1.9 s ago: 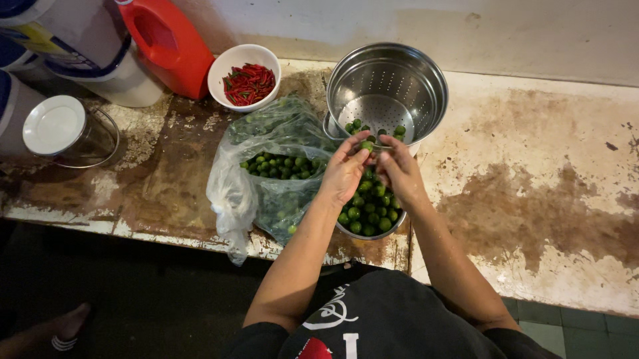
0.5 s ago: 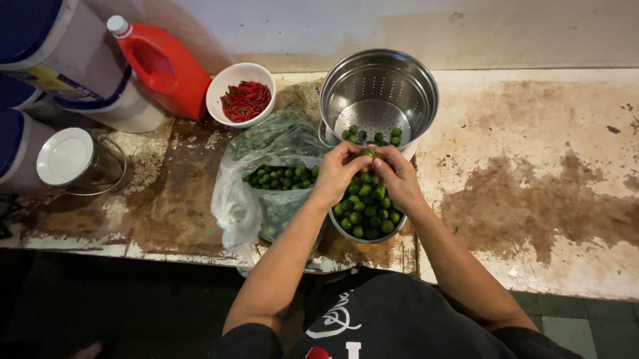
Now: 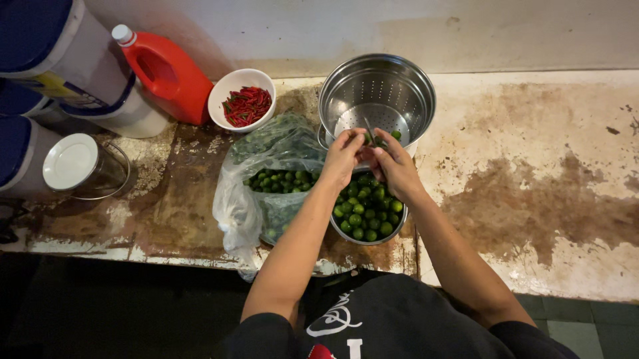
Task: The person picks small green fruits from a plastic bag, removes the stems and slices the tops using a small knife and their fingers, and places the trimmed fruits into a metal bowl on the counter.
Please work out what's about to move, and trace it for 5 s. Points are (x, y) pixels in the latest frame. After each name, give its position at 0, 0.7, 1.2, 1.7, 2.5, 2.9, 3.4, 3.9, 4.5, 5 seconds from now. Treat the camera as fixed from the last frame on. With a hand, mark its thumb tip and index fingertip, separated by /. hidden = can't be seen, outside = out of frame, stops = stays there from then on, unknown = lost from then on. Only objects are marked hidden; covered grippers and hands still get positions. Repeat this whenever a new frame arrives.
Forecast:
small wooden-handled knife: (374, 143) (387, 150) (389, 149) (392, 150) (379, 154) (377, 152) (376, 147) stops
left hand: (361, 137)/(364, 132) (358, 147)/(363, 139) (378, 198)/(375, 186) (362, 158)/(367, 145) (366, 148)/(363, 139) (365, 146)/(363, 142) (368, 144)/(366, 141) (368, 146)/(367, 141) (364, 146)/(359, 137) (369, 148)/(365, 139)
right hand: (378, 150)/(375, 133) (388, 149)/(380, 137) (391, 146)/(381, 135) (396, 144)/(384, 134) (375, 159)/(371, 139) (375, 158)/(370, 138) (378, 157)/(373, 142) (378, 156)/(376, 149) (375, 157)/(372, 136) (377, 154)/(372, 138)

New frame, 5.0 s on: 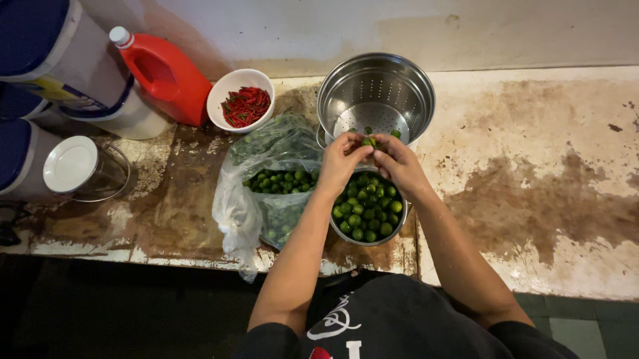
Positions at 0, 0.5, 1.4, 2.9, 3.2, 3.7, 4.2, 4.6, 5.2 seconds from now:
small wooden-handled knife: (375, 146) (392, 154) (384, 160) (375, 156) (377, 153) (390, 154) (388, 153) (391, 155) (376, 158)
small green citrus fruit: hidden hidden (355, 157) (365, 151) (367, 145) hidden hidden hidden hidden
small green citrus fruit: hidden hidden hidden hidden hidden hidden hidden (358, 159) (367, 149)
left hand: (370, 149)/(366, 141) (362, 153)/(364, 147) (355, 163)/(356, 149) (360, 153)/(362, 147) (362, 149)/(362, 139) (361, 170)/(366, 166) (364, 185)/(364, 175) (364, 163)/(362, 152) (365, 156)/(360, 144)
right hand: (378, 156)/(372, 140) (396, 147)/(386, 138) (387, 152)/(379, 137) (374, 161)/(369, 148) (377, 158)/(373, 142) (392, 153)/(386, 143) (389, 153)/(388, 137) (393, 152)/(390, 138) (376, 165)/(372, 144)

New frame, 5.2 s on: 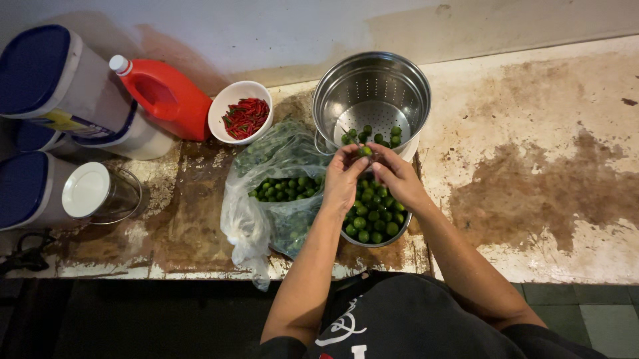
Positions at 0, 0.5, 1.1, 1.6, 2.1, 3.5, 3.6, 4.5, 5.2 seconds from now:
small wooden-handled knife: (375, 160) (373, 157) (367, 149) (387, 148) (395, 148) (370, 158) (370, 157) (369, 150) (394, 152)
small green citrus fruit: (365, 152) (365, 152) (369, 153) (366, 137) hidden hidden hidden hidden hidden
left hand: (365, 159)/(358, 146) (360, 156)/(359, 150) (367, 159)/(367, 153) (361, 154)/(361, 140) (394, 196)/(390, 181) (359, 156)/(359, 153) (359, 156)/(359, 153) (361, 155)/(361, 148) (367, 166)/(371, 162)
right hand: (375, 167)/(370, 146) (378, 166)/(371, 148) (378, 163)/(375, 154) (390, 154)/(384, 141) (401, 149)/(394, 140) (377, 170)/(370, 149) (378, 171)/(371, 149) (382, 162)/(370, 148) (397, 152)/(385, 143)

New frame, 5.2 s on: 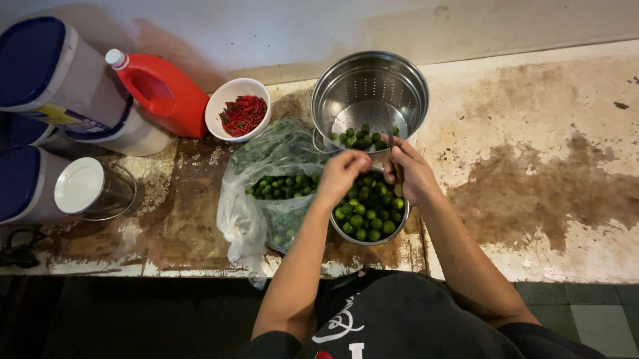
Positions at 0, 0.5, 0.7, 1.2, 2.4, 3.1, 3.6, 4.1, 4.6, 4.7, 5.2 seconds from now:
small wooden-handled knife: (391, 148) (388, 148) (385, 147) (372, 154) (369, 166) (375, 171) (374, 167) (363, 160) (363, 155) (364, 154) (367, 147)
small green citrus fruit: hidden hidden hidden hidden hidden hidden (364, 163) (361, 155) (359, 148) stops
left hand: (365, 162)/(368, 158) (357, 192)/(361, 182) (359, 172)/(364, 159) (358, 159)/(354, 146) (353, 159)/(350, 152) (369, 180)/(371, 172) (362, 169)/(365, 158) (361, 164)/(356, 153) (357, 155)/(355, 152) (355, 154)/(355, 151) (366, 156)/(360, 147)
right hand: (394, 148)/(383, 139) (390, 151)/(379, 143) (387, 153)/(375, 145) (371, 168)/(365, 144) (374, 179)/(369, 155) (378, 174)/(378, 168) (380, 171)/(374, 153) (373, 171)/(369, 147) (376, 167)/(368, 144) (377, 166)/(368, 143) (376, 156)/(370, 146)

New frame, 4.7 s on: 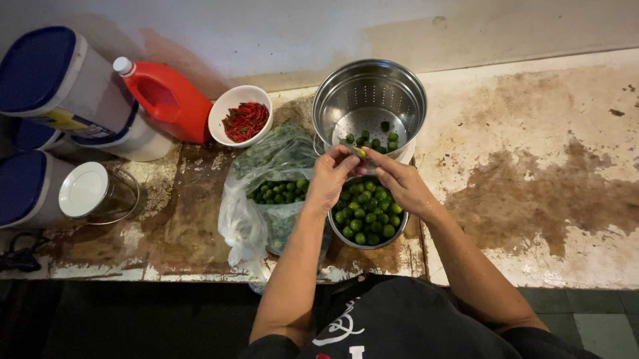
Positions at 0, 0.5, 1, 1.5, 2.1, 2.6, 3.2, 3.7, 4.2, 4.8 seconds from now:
small wooden-handled knife: (364, 159) (367, 151) (380, 136) (379, 157) (359, 169) (361, 164) (362, 152) (384, 141) (374, 156) (360, 169)
left hand: (356, 158)/(356, 156) (367, 160)/(360, 152) (361, 200)/(358, 189) (362, 190)/(364, 181) (355, 170)/(352, 159) (356, 165)/(353, 158) (361, 164)/(361, 157) (354, 190)/(355, 185) (358, 189)/(362, 177) (358, 171)/(355, 159)
right hand: (378, 170)/(369, 148) (377, 161)/(370, 151) (384, 148)/(380, 131) (383, 161)/(375, 150) (368, 179)/(362, 157) (371, 173)/(365, 153) (375, 168)/(369, 158) (387, 147)/(384, 138) (379, 160)/(373, 146) (370, 178)/(363, 156)

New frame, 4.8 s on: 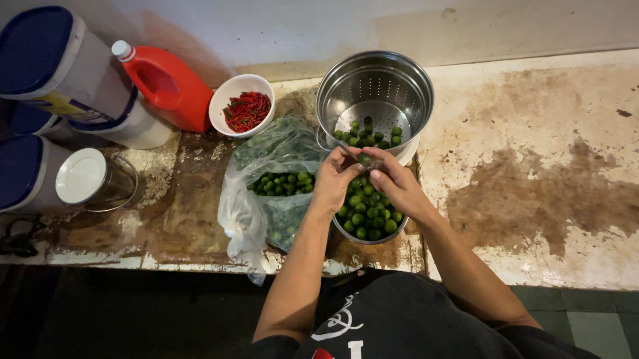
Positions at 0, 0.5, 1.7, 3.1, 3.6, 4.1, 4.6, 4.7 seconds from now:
small wooden-handled knife: (363, 164) (365, 160) (388, 131) (365, 158) (365, 160) (373, 156) (390, 133) (392, 137)
small green citrus fruit: hidden hidden hidden (359, 156) (359, 156) (364, 155) (379, 132) (379, 132)
left hand: (361, 166)/(358, 153) (362, 165)/(355, 157) (350, 199)/(360, 190) (363, 164)/(357, 152) (360, 163)/(358, 155) (364, 165)/(360, 151) (354, 189)/(360, 184) (361, 187)/(367, 180)
right hand: (374, 173)/(367, 150) (374, 172)/(367, 150) (394, 144)/(391, 124) (374, 171)/(367, 148) (377, 171)/(367, 151) (379, 161)/(373, 150) (395, 141)/(391, 125) (394, 143)/(390, 126)

